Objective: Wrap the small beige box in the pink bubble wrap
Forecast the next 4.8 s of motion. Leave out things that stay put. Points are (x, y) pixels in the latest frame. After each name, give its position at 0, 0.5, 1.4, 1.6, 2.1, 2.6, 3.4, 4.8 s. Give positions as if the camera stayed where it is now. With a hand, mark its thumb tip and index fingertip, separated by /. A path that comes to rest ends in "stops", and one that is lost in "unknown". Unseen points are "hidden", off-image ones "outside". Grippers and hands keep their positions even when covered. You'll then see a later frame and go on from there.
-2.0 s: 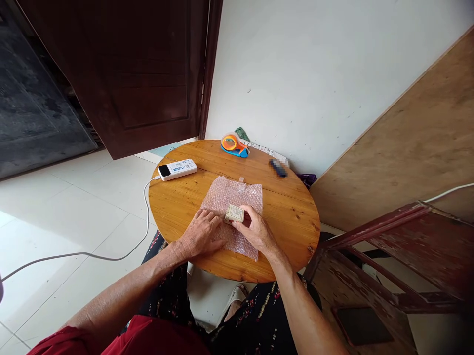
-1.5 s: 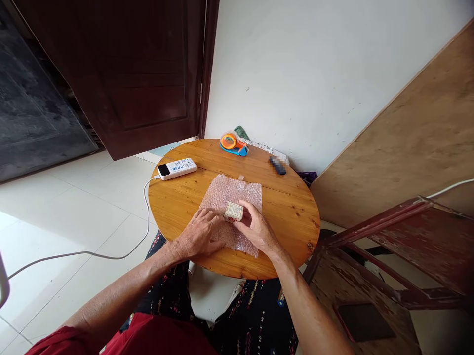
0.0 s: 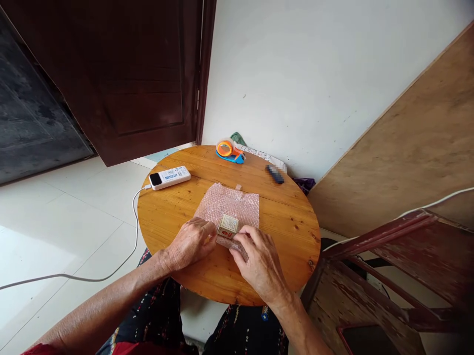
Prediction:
left hand: (212, 235)/(212, 239) (220, 246)/(226, 226) (222, 232)/(221, 234) (224, 226)/(223, 228) (226, 222)/(226, 222) (225, 228)/(224, 228) (229, 227)/(228, 223) (204, 223)/(201, 221)
right hand: (233, 250)/(231, 242) (239, 236)/(235, 242) (229, 228)/(224, 214) (234, 226)/(229, 213) (239, 222)/(240, 227) (238, 229)/(240, 234) (230, 239)/(227, 237) (228, 235)/(222, 232)

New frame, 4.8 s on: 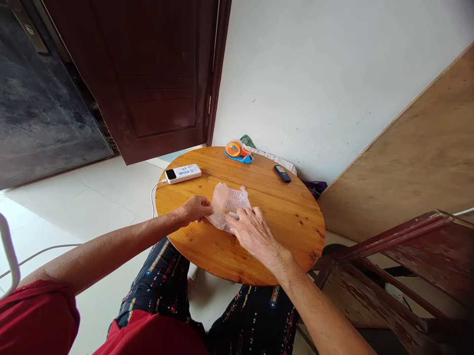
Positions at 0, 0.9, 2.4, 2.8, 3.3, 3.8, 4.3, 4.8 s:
pink bubble wrap sheet: (227, 206) (238, 206) (238, 208) (236, 207) (237, 209) stops
left hand: (213, 213)/(211, 212) (233, 220)/(237, 219) (234, 226)/(236, 228) (238, 227)/(239, 213) (235, 227)/(237, 221) stops
right hand: (234, 225)/(229, 223) (246, 226)/(237, 227) (241, 213)/(243, 209) (245, 226)/(240, 209) (253, 217)/(254, 205) (246, 203)/(248, 205) (254, 203)/(254, 198) (248, 202)/(241, 203)

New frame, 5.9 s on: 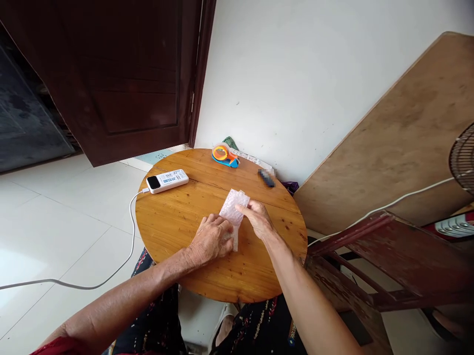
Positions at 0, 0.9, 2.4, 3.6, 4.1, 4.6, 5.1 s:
pink bubble wrap sheet: (233, 215) (225, 242) (229, 215) stops
left hand: (228, 239)/(231, 233) (218, 249)/(230, 231) (230, 214)/(226, 195) (228, 209)/(227, 200) (227, 213)/(228, 198) stops
right hand: (235, 205)/(235, 206) (236, 248)/(224, 238) (236, 199)/(236, 192) (237, 217)/(233, 197) (234, 218)/(230, 200) (238, 216)/(235, 199) (240, 212)/(236, 201)

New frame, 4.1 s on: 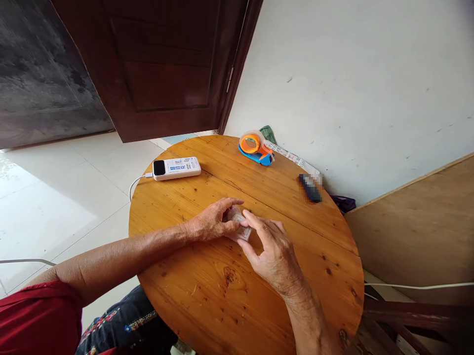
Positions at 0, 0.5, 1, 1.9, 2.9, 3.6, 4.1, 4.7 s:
small beige box: (238, 229) (239, 230) (239, 230) (239, 228) (242, 231) (237, 253) stops
pink bubble wrap sheet: (239, 224) (237, 226) (238, 227) (236, 228) (239, 228) (238, 237) (240, 241) (243, 238)
left hand: (237, 224)/(243, 203) (237, 226)/(241, 204) (239, 223)/(241, 201) (227, 214)/(232, 214) (233, 236)/(240, 201) (243, 221)/(237, 224) (243, 229)/(242, 213) (234, 217)/(243, 205)
right hand: (244, 235)/(242, 210) (250, 234)/(250, 210) (255, 229)/(251, 213) (261, 230)/(254, 230) (260, 225)/(256, 227) (272, 217)/(269, 205) (265, 212)/(269, 207) (268, 211)/(258, 220)

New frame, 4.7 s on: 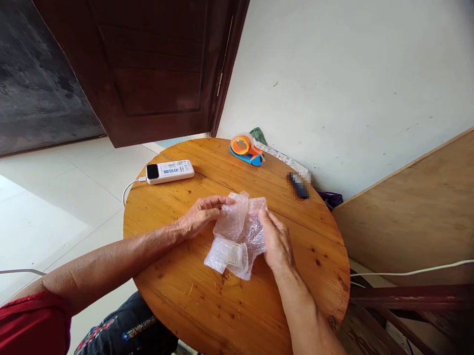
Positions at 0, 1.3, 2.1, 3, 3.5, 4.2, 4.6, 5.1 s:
small beige box: (233, 255) (233, 255) (233, 255) (264, 252) (309, 264) (309, 264) (302, 259) (236, 243)
pink bubble wrap sheet: (237, 236) (223, 231) (224, 240) (224, 246) (225, 247) (220, 242) stops
left hand: (227, 216)/(235, 204) (215, 200)/(218, 189) (204, 301)/(195, 291) (230, 298)/(240, 228) (223, 307)/(245, 257) (233, 331)/(242, 281) (238, 342)/(241, 284) (238, 346)/(241, 285)
right hand: (259, 208)/(250, 217) (263, 217)/(253, 211) (257, 265)/(253, 278) (262, 258)/(270, 248) (266, 264)/(262, 243) (244, 241)/(239, 228) (290, 252)/(305, 237) (231, 249)/(236, 228)

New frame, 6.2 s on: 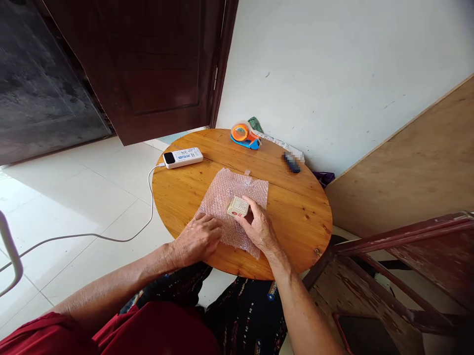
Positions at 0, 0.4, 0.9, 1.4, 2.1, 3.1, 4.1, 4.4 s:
pink bubble wrap sheet: (233, 209) (237, 200) (243, 198) (243, 201) (244, 202) (239, 195) (252, 202) (253, 201)
left hand: (216, 237)/(217, 241) (222, 220)/(224, 223) (238, 205)/(237, 195) (232, 205)/(231, 207) (237, 203)/(237, 205) (215, 200)/(214, 196) (239, 215)/(245, 211) (240, 216)/(247, 211)
right hand: (238, 215)/(240, 196) (254, 210)/(251, 195) (250, 206)/(251, 211) (247, 208)/(248, 212) (250, 204)/(248, 203) (235, 214)/(232, 210) (259, 214)/(273, 203) (257, 210)/(266, 197)

